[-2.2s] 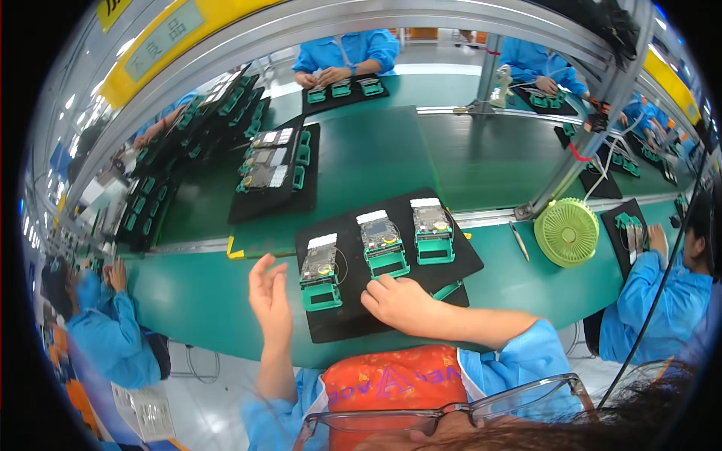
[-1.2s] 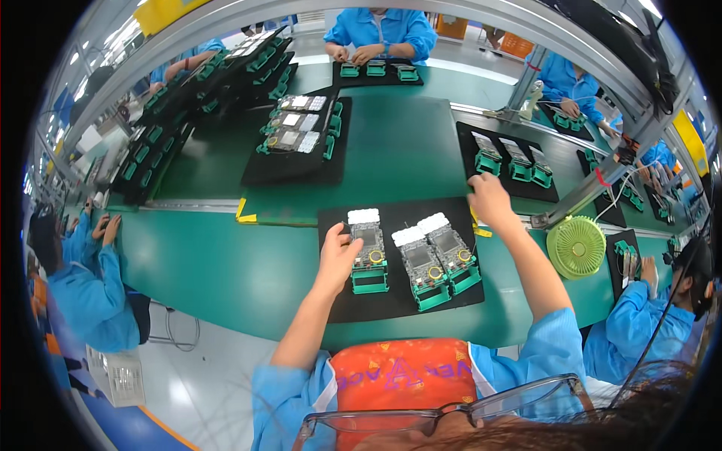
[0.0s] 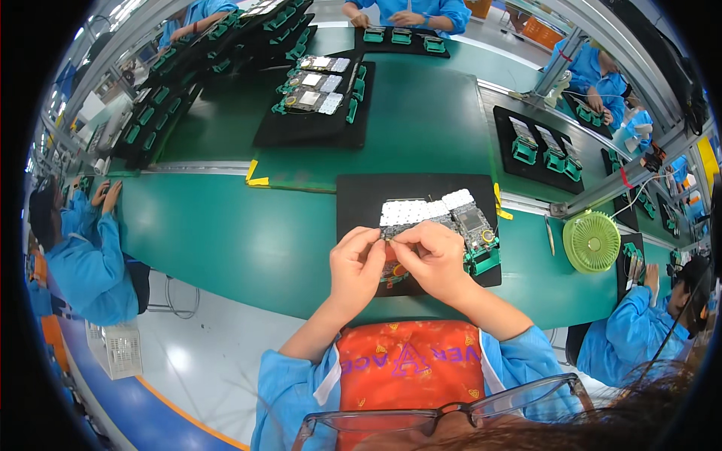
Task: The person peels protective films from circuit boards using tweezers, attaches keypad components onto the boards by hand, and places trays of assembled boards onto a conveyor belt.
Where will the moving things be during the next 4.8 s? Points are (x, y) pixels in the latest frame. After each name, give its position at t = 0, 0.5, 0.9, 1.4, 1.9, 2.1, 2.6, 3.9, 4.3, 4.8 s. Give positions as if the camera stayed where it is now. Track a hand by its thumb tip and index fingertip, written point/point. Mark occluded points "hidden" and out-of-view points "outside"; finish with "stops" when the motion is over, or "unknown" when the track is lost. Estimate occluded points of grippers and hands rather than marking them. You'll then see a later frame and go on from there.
circuit board with white keypad and green frame: (399, 239) (407, 238) (413, 237) (421, 241) (398, 219) (392, 222) stops
circuit board with white keypad and green frame: (440, 216) (440, 216) (440, 216) (440, 216) (440, 216) (446, 243) (433, 240) (449, 243) (451, 243) (457, 242)
left hand: (380, 242)/(384, 234) (385, 246)/(387, 237) (389, 250)/(390, 244) (390, 251)/(392, 246) (377, 217)/(366, 187) (428, 246)/(410, 213) (417, 242)/(411, 212) (422, 254)/(426, 247) (421, 253)/(425, 251) (424, 256)/(423, 255)
right hand: (398, 244)/(401, 243) (401, 244)/(404, 244) (404, 248)/(407, 246) (403, 252)/(406, 249) (467, 229)/(471, 221) (472, 238)/(474, 231) (457, 251)/(458, 250) (440, 250)/(442, 250) (439, 257)/(444, 253) (443, 255)/(447, 252)

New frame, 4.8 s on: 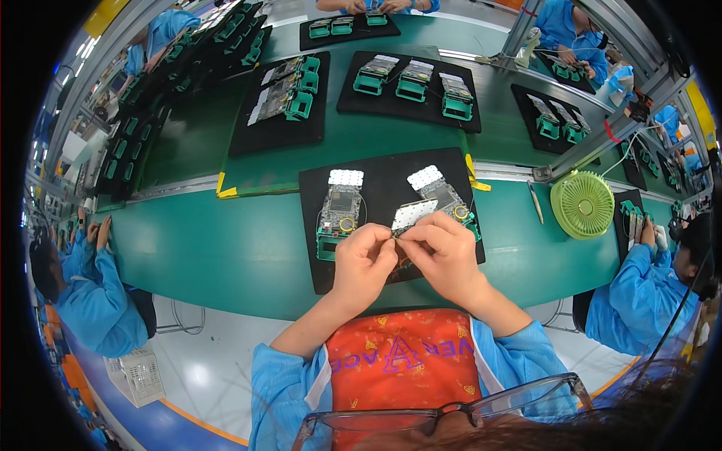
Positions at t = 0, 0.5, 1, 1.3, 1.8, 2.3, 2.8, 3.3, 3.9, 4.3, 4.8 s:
circuit board with white keypad and green frame: (411, 228) (418, 226) (425, 222) (430, 220) (438, 221) (398, 210) (381, 216) stops
circuit board with white keypad and green frame: (442, 200) (442, 200) (442, 200) (442, 200) (442, 200) (444, 211) (441, 226) (418, 233) (427, 236) (430, 236) (438, 234)
left hand: (390, 244)/(388, 243) (394, 242)/(393, 238) (404, 240)/(403, 235) (405, 239)/(404, 237) (406, 239)/(406, 236) (374, 208)/(369, 194) (415, 236)/(407, 203) (400, 233)/(408, 219) (406, 245)/(409, 242) stops
right hand: (407, 241)/(409, 237) (409, 242)/(412, 238) (418, 237)/(420, 236) (421, 236)/(423, 234) (422, 240)/(425, 237) (458, 197)/(463, 181) (453, 215)/(456, 195) (451, 234)/(456, 233) (423, 249)/(426, 249) (423, 249)/(429, 249) (428, 248)/(435, 249)

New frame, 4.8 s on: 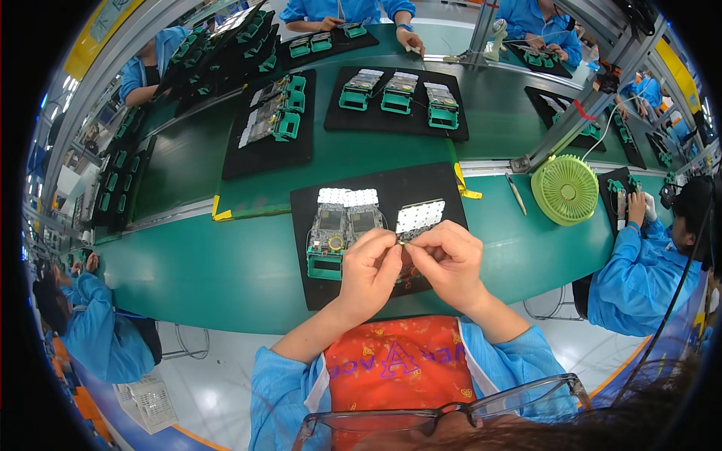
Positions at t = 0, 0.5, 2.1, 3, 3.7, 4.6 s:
black foam tray: (379, 233) (379, 233) (374, 241) (470, 87) (488, 107) (488, 107)
circuit board with white keypad and green frame: (327, 232) (327, 232) (332, 237) (446, 51) (494, 81) hidden
circuit board with white keypad and green frame: (364, 220) (364, 220) (368, 238) (458, 66) (497, 97) hidden
circuit board with white keypad and green frame: (417, 231) (423, 230) (424, 233) (485, 100) (502, 114) hidden
black foam tray: (397, 103) (397, 103) (397, 103) (397, 103) (381, 100) (381, 152)
circuit board with white keypad and green frame: (360, 89) (360, 89) (360, 89) (360, 89) (340, 90) (334, 153)
circuit board with white keypad and green frame: (398, 94) (398, 94) (398, 94) (398, 94) (378, 91) (379, 146)
circuit board with white keypad and green frame: (441, 106) (441, 106) (441, 106) (441, 106) (424, 103) (420, 151)
left hand: (396, 248)/(398, 246) (401, 248)/(402, 246) (310, 249)/(296, 237) (319, 234)/(331, 225) (340, 240)/(344, 231) (301, 229)/(299, 218)
right hand: (412, 247)/(418, 246) (417, 247)/(423, 247) (470, 228)/(468, 209) (500, 148)/(511, 134) (445, 133)/(458, 116) (406, 197)/(394, 191)

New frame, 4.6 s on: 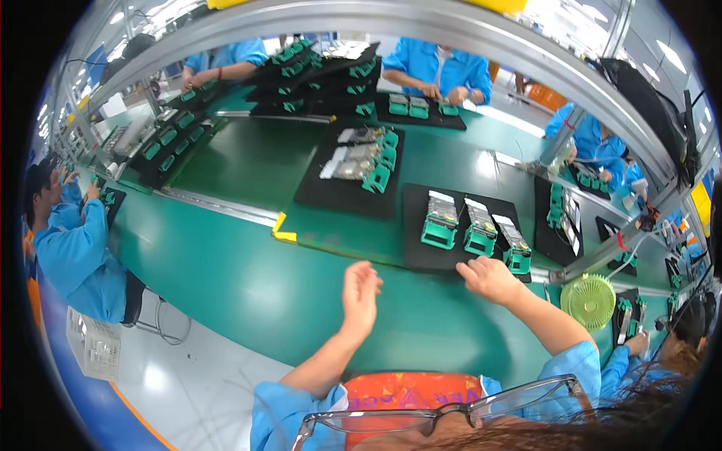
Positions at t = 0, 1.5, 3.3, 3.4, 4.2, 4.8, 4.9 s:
black foam tray: (465, 231) (388, 298) stops
circuit board with white keypad and green frame: (440, 220) (409, 315) (397, 289) (326, 292) stops
circuit board with white keypad and green frame: (479, 228) (465, 293) (465, 293) (465, 293) (380, 302) (365, 314) (363, 316)
circuit board with white keypad and green frame: (512, 244) (502, 308) (502, 308) (500, 308) (444, 308) (440, 284) (440, 284)
left hand: (373, 275)/(372, 265) (390, 317)/(398, 311) (385, 287)/(373, 261) (384, 287)/(372, 261) (373, 300)/(350, 268) (353, 324)/(349, 285) (352, 326)/(350, 289)
right hand: (471, 277)/(464, 268) (426, 315)/(426, 314) (488, 296)/(498, 281) (497, 295)/(509, 280) (448, 315)/(460, 295) (408, 340)/(405, 336) (415, 333)/(417, 330)

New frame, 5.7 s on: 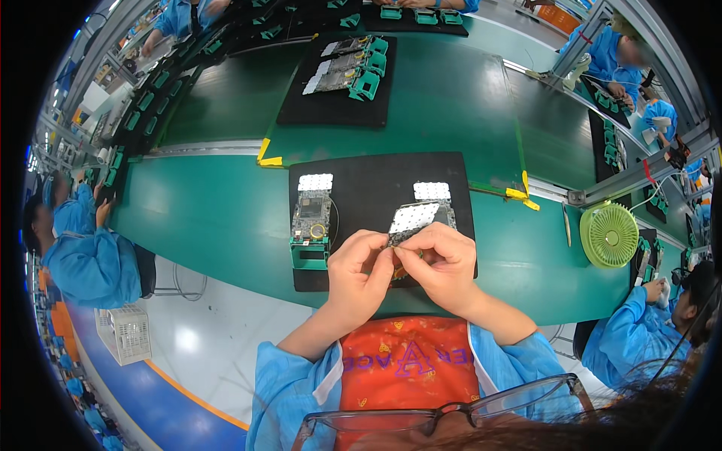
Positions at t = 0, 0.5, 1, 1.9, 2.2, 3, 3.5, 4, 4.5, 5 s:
circuit board with white keypad and green frame: (408, 231) (411, 231) (413, 232) (363, 213) stops
circuit board with white keypad and green frame: (435, 203) (435, 203) (435, 203) (434, 224) (436, 237) (446, 234) (449, 237) (455, 235) (456, 231) (419, 224)
left hand: (388, 251)/(390, 242) (389, 252)/(389, 243) (391, 248)/(392, 241) (427, 236)/(414, 201) (418, 238)/(423, 223) (424, 246)/(429, 240) (426, 245)/(425, 245) (431, 249)/(431, 245) (437, 246)/(436, 244) (392, 216)/(387, 199)
right hand: (404, 250)/(404, 250) (403, 250)/(406, 250) (407, 246)/(410, 246) (461, 229)/(461, 223) (490, 210)/(489, 208) (443, 244)/(447, 245) (444, 247)/(448, 246) (444, 249)/(448, 250) (448, 244)/(449, 246) (459, 227)/(464, 222)

